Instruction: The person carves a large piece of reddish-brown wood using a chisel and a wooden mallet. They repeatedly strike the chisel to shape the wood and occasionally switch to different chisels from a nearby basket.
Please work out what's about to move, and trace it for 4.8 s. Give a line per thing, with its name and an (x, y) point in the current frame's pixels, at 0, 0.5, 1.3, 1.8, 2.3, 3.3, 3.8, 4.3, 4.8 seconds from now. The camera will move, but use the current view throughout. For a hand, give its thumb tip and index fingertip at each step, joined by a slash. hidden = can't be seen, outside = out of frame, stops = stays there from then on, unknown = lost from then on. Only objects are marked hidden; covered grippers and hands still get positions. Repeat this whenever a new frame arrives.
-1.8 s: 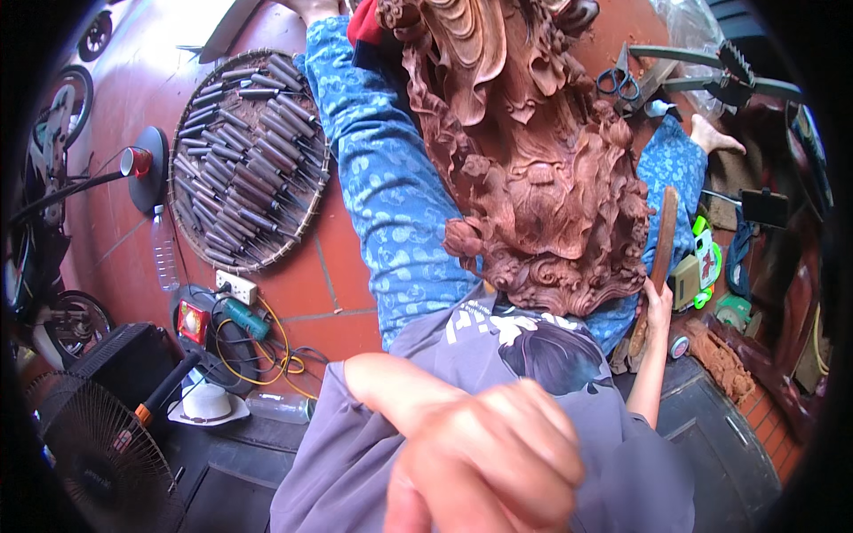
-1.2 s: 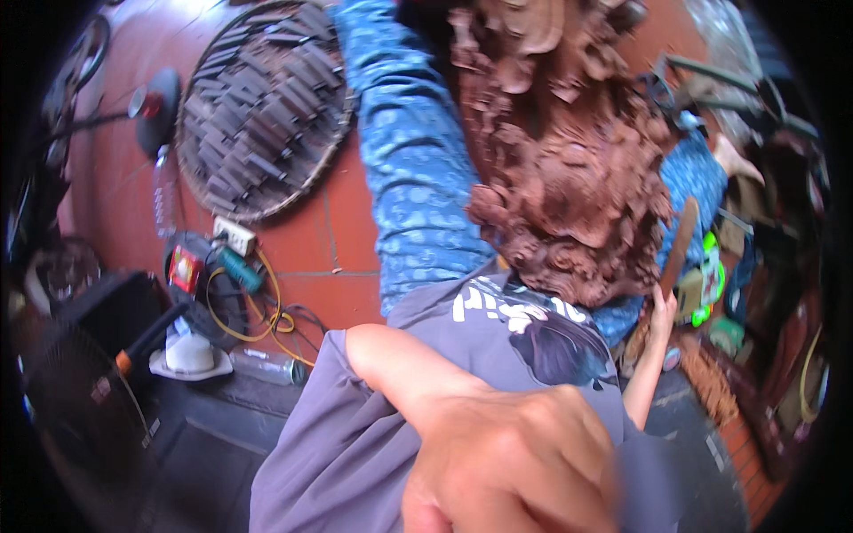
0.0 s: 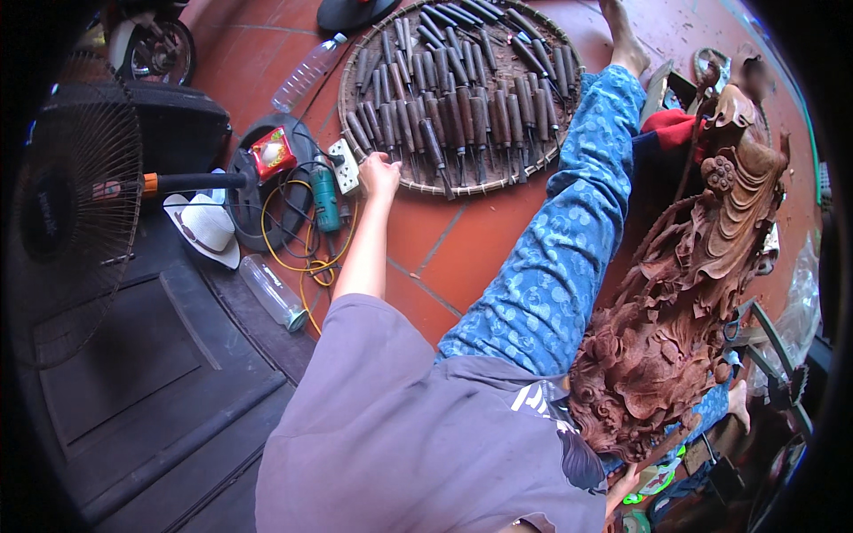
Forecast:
wooden mallet: (660, 448) (658, 452) (653, 461) (649, 454) stops
thin chisel with dark handle: hidden hidden hidden hidden (411, 31) (740, 299) (701, 316) (702, 328) (695, 329)
chisel with gray-brown handle: (361, 137) (343, 128) (362, 129) hidden hidden hidden hidden hidden hidden
left hand: (395, 161)/(388, 160) (360, 153)/(356, 154) (615, 241)/(607, 193) (444, 67)/(436, 63) (414, 5)/(382, 11) (752, 275)/(761, 264) (714, 280)/(693, 305) (715, 293)/(687, 333) (709, 302)/(680, 329)

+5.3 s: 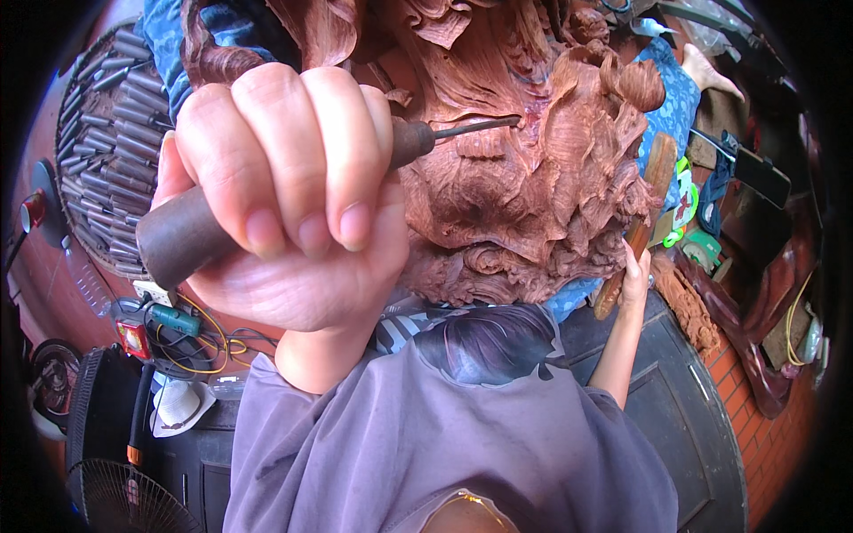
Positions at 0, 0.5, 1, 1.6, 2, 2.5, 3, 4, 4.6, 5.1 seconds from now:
wooden mallet: (644, 220) (643, 219) (643, 218) (622, 25) (768, 436) (730, 392) (785, 219) (634, 244) (650, 212) (656, 209)
thin chisel with dark handle: (313, 184) (313, 180) (323, 166) (291, 180) (279, 236) (269, 333) (275, 455) (530, 360) hidden hidden
left hand: (196, 157)/(249, 259) (200, 159)/(254, 257) (183, 103)/(260, 250) (180, 138)/(289, 116) (322, 118)/(407, 39) (299, 142)/(396, 73) (65, 453)/(286, 524) (595, 496)/(575, 454) (116, 170)/(115, 186) (150, 144)/(134, 162)

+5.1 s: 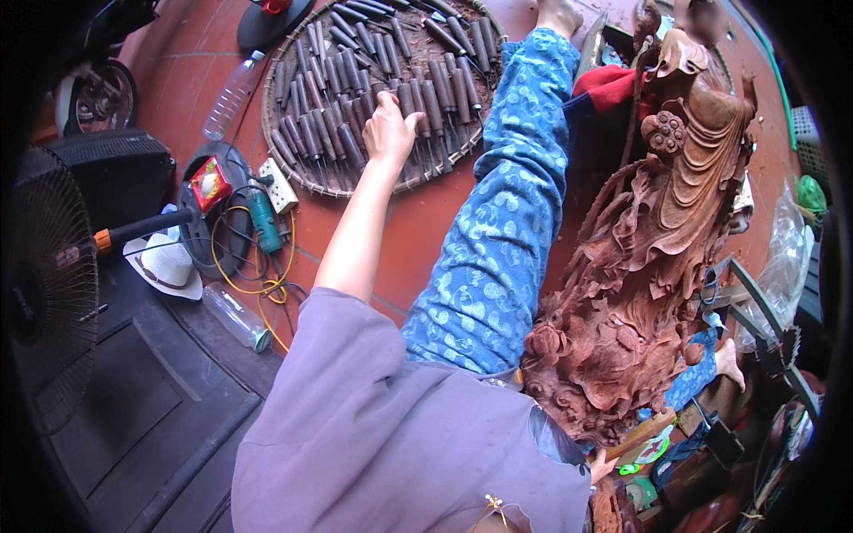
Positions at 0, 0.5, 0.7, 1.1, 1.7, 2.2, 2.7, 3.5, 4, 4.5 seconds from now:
wooden mallet: (637, 437) (644, 432) (641, 433) (637, 435) (635, 434) (640, 432) (591, 472) (611, 446) stops
flat chisel with brown handle and metal collar: hidden hidden hidden hidden hidden hidden hidden (561, 225) (665, 319) (652, 317)
chisel with brown wooden handle: (461, 99) (461, 99) (461, 99) (462, 87) (444, 76) (466, 87) hidden hidden hidden hidden
left hand: (415, 112)/(392, 104) (536, 204)/(500, 163) (471, 121)/(469, 134) (465, 111)/(464, 116) (456, 114)/(453, 116) (508, 132)/(492, 129) (446, 36)/(420, 36) (556, 155)/(584, 136) (684, 246)/(640, 331) (666, 280)/(628, 329)
right hand: (599, 451)/(618, 443) (603, 448)/(622, 441) (604, 448)/(623, 440) (602, 449)/(622, 442) (601, 448)/(619, 440) (604, 447)/(624, 437) (599, 455)/(618, 446) (592, 451)/(601, 447) stops

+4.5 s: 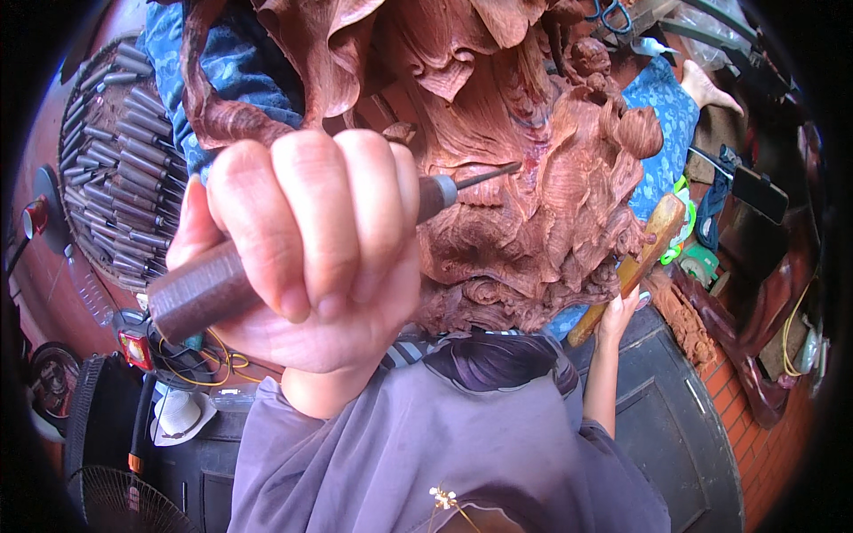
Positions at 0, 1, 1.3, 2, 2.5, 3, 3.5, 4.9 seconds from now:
wooden mallet: (633, 264) (635, 263) (634, 262) (635, 263) (635, 265) (635, 263) (686, 253) (687, 367)
flat chisel with brown handle and metal collar: (333, 237) (340, 257) (348, 259) (341, 264) (350, 264) (364, 270) (377, 326) hidden
left hand: (198, 185)/(284, 328) (275, 236)/(273, 329) (268, 238)/(291, 329) (247, 238)/(298, 328) (234, 237)/(298, 331) (228, 241)/(316, 342) (226, 281)/(387, 347) (511, 187)/(480, 117)
right hand: (611, 284)/(621, 265) (613, 280)/(622, 264) (613, 280)/(622, 264) (612, 280)/(621, 264) (612, 280)/(621, 263) (611, 282)/(619, 265) (647, 277)/(662, 259) unknown

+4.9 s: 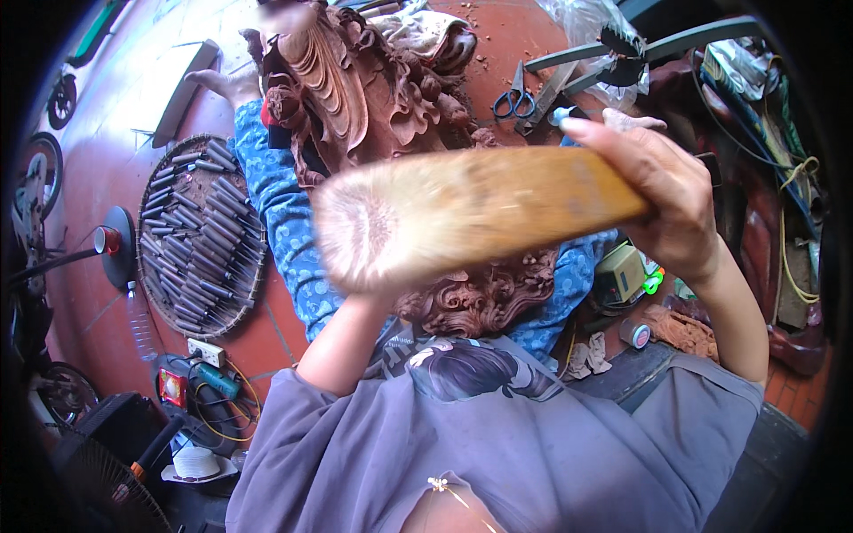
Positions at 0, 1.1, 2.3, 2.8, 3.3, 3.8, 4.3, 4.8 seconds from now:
wooden mallet: (493, 211) (648, 223) (631, 232) (633, 236) (618, 241) (617, 245) (629, 338) (649, 356)
flat chisel with brown handle and metal collar: hidden (467, 261) (436, 239) (438, 240) (443, 246) (443, 246) (451, 254) (448, 246)
left hand: (432, 210)/(410, 180) (504, 329)/(484, 306) (431, 249)/(457, 275) (435, 250)/(460, 273) (440, 262)/(464, 279) (442, 261)/(464, 279) (467, 287)/(457, 282) (467, 255)/(466, 258)
right hand: (619, 183)/(577, 132) (614, 274)/(622, 262) (595, 286)/(609, 252) (593, 292)/(612, 250) (584, 292)/(600, 237) (585, 297)/(601, 242) (587, 284)/(610, 264) (643, 260)/(650, 258)

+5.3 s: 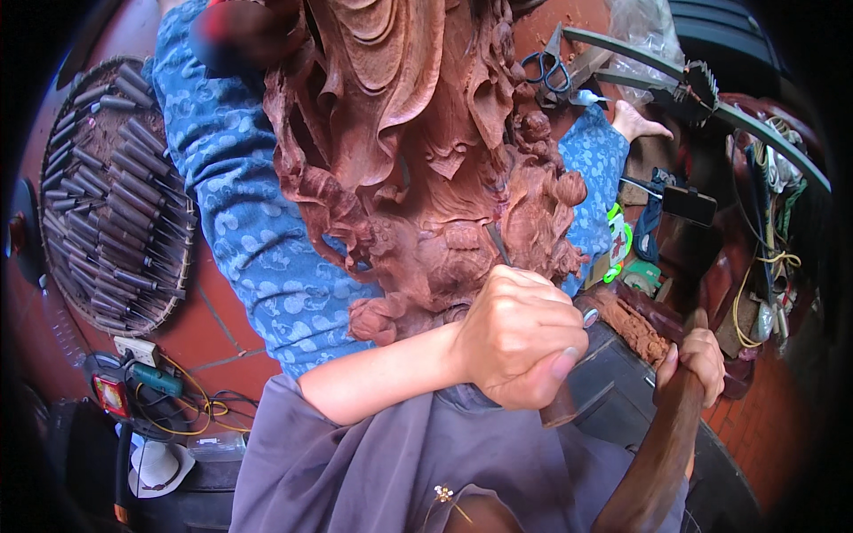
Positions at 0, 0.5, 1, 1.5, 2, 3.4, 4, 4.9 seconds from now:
wooden mallet: (662, 446) (684, 334) (652, 287) (645, 276) (636, 269) (672, 264) (672, 225) (696, 197)
flat chisel with brown handle and metal collar: (529, 326) (460, 430) (480, 297) (486, 294) (505, 326) (542, 237) (561, 253) (584, 273)
left hand: (560, 363)/(547, 354) (313, 484)/(496, 425) (478, 281)/(441, 348) (497, 270)/(444, 324) (517, 286)/(489, 339) (567, 233)/(541, 244) (655, 304)/(632, 295) (659, 305)/(653, 289)
right hand: (672, 337)/(682, 350) (644, 317)/(655, 316) (593, 310)/(608, 305) (588, 306)/(602, 302) (589, 307)/(604, 291) (689, 319)/(730, 299) (671, 290)/(684, 264) (641, 268)/(651, 252)

